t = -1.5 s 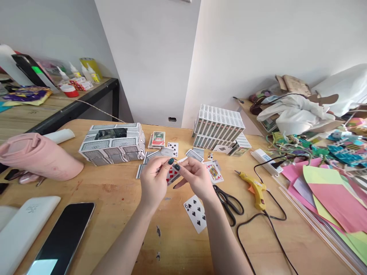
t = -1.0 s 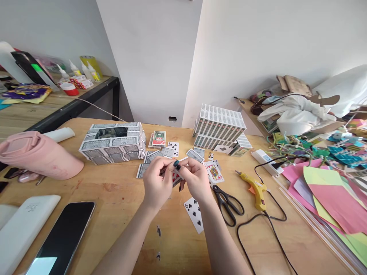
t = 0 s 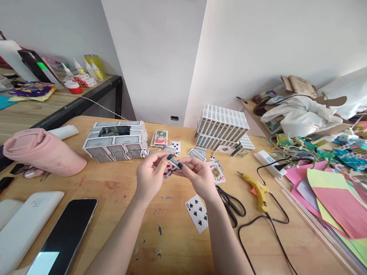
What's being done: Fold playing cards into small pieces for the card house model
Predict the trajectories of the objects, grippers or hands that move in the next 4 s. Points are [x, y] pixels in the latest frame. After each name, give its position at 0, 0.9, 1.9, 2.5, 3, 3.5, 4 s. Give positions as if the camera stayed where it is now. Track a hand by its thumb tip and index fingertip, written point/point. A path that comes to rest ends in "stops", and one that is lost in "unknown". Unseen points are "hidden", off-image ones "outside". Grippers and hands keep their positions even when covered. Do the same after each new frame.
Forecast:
folded red diamond card piece with patterned back: [171, 167] [181, 166] [171, 166] [175, 163] [174, 166] [175, 169] [174, 171]
left hand: [168, 157]/[171, 156] [172, 168]/[179, 161] [166, 159]/[168, 154] [170, 158]/[172, 157] [167, 162]/[168, 158] [168, 164]/[169, 160] [166, 163]/[169, 162]
right hand: [182, 166]/[179, 164] [190, 162]/[187, 158] [177, 171]/[180, 176] [178, 161]/[179, 172] [181, 162]/[178, 165] [183, 166]/[179, 163] [180, 165]/[179, 164]

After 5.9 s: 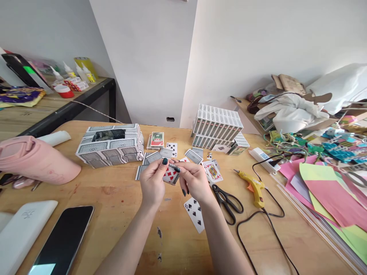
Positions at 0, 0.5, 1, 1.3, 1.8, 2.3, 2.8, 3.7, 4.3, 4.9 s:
folded red diamond card piece with patterned back: [171, 174] [176, 176] [172, 178] [167, 178] [174, 166] [172, 168] [172, 170] [179, 167] [182, 168] [182, 170]
left hand: [166, 161]/[171, 162] [173, 166]/[178, 161] [170, 164]/[173, 162] [165, 161]/[168, 161] [168, 160]/[172, 157] [166, 161]/[170, 159] [166, 163]/[171, 160] [173, 166]/[175, 158] [176, 171]/[180, 160] [175, 171]/[181, 164]
right hand: [178, 166]/[168, 168] [178, 165]/[173, 173] [179, 175]/[166, 168] [174, 179]/[159, 166] [173, 168]/[175, 164] [182, 174]/[172, 163] [183, 169]/[173, 166] [185, 163]/[183, 162] [188, 161]/[188, 164] [188, 164]/[187, 166]

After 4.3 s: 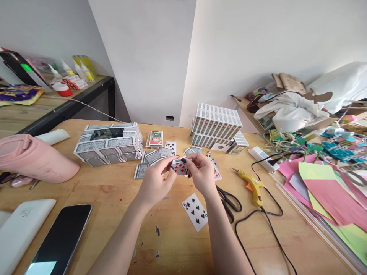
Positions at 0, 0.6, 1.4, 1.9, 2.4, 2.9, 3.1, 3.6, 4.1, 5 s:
left hand: [174, 169]/[179, 158] [173, 170]/[179, 163] [172, 165]/[175, 160] [169, 164]/[176, 160] [170, 165]/[172, 162] [170, 167]/[175, 158] [167, 168]/[174, 159] [172, 165]/[175, 156] [173, 167]/[177, 160] [170, 167]/[174, 163]
right hand: [186, 160]/[186, 163] [186, 163]/[185, 165] [182, 163]/[181, 161] [181, 160]/[178, 162] [180, 165]/[178, 166] [188, 165]/[182, 165] [188, 166]/[181, 165] [183, 164]/[181, 159] [180, 162]/[178, 163] [182, 161]/[182, 163]

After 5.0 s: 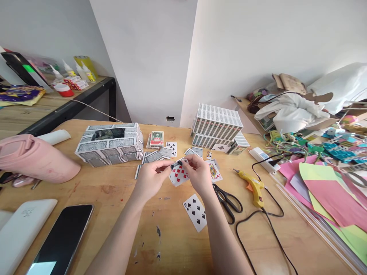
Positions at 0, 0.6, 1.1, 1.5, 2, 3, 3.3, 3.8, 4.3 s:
folded red diamond card piece with patterned back: [178, 173] [179, 167] [176, 168] [171, 162] [172, 164] [179, 170] [176, 168] stops
left hand: [171, 168]/[175, 163] [170, 164]/[174, 155] [168, 163]/[168, 160] [163, 162]/[163, 158] [164, 163]/[164, 161] [182, 181]/[175, 181] [174, 177]/[171, 180] stops
right hand: [183, 161]/[182, 163] [190, 157]/[180, 161] [184, 162]/[180, 165] [195, 153]/[185, 157] [201, 151]/[191, 152] [192, 155]/[190, 151] [182, 161]/[182, 156] [179, 164]/[174, 162] [176, 164]/[176, 160]

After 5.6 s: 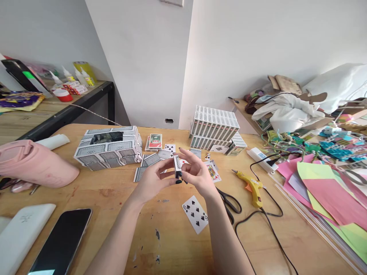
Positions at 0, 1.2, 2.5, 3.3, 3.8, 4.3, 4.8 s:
folded red diamond card piece with patterned back: [178, 167] [174, 167] [174, 170] [171, 173] [172, 178] stops
folded gray patterned card piece: [152, 160] [152, 160] [152, 160] [152, 160] [148, 162] [142, 162] [141, 159]
left hand: [180, 178]/[178, 159] [172, 173]/[175, 157] [169, 164]/[167, 174] [152, 165]/[151, 160] [151, 166]/[146, 154] [144, 167]/[140, 154] [145, 161]/[144, 157]
right hand: [181, 174]/[181, 150] [179, 164]/[174, 171] [178, 160]/[176, 177] [175, 171]/[177, 177] [187, 175]/[185, 173] [186, 175]/[189, 167] [188, 172]/[187, 177]

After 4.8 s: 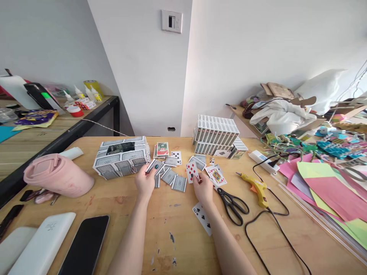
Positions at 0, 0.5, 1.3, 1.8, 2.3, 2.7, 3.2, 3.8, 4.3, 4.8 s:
folded red diamond card piece with patterned back: [179, 183] [179, 183] [181, 183] [180, 185] [179, 194] [182, 198] stops
folded gray patterned card piece: [151, 166] [152, 170] [159, 167] [159, 167] [159, 167] [166, 168] [170, 173] [159, 176] [147, 180] [147, 180]
folded gray patterned card piece: [157, 180] [155, 180] [153, 179] [153, 182] [160, 196] [158, 197] [158, 197] [158, 197] hidden hidden
folded gray patterned card piece: [169, 176] [169, 176] [169, 176] [169, 176] [168, 187] [169, 195] stops
left hand: [155, 167]/[153, 164] [157, 167]/[156, 166] [151, 171]/[147, 180] [159, 194]/[156, 178] [163, 202]/[166, 186] [165, 172]/[167, 160] [173, 181]/[171, 166] [178, 169]/[181, 163] [175, 167]/[173, 166] [177, 161]/[180, 156]
right hand: [196, 176]/[195, 181] [198, 173]/[200, 169] [176, 188]/[182, 175] [178, 192]/[179, 176] [175, 202]/[175, 185] [181, 187]/[181, 177] [187, 184]/[182, 176] [187, 181]/[192, 170] [191, 176]/[193, 177] [191, 169]/[191, 168]

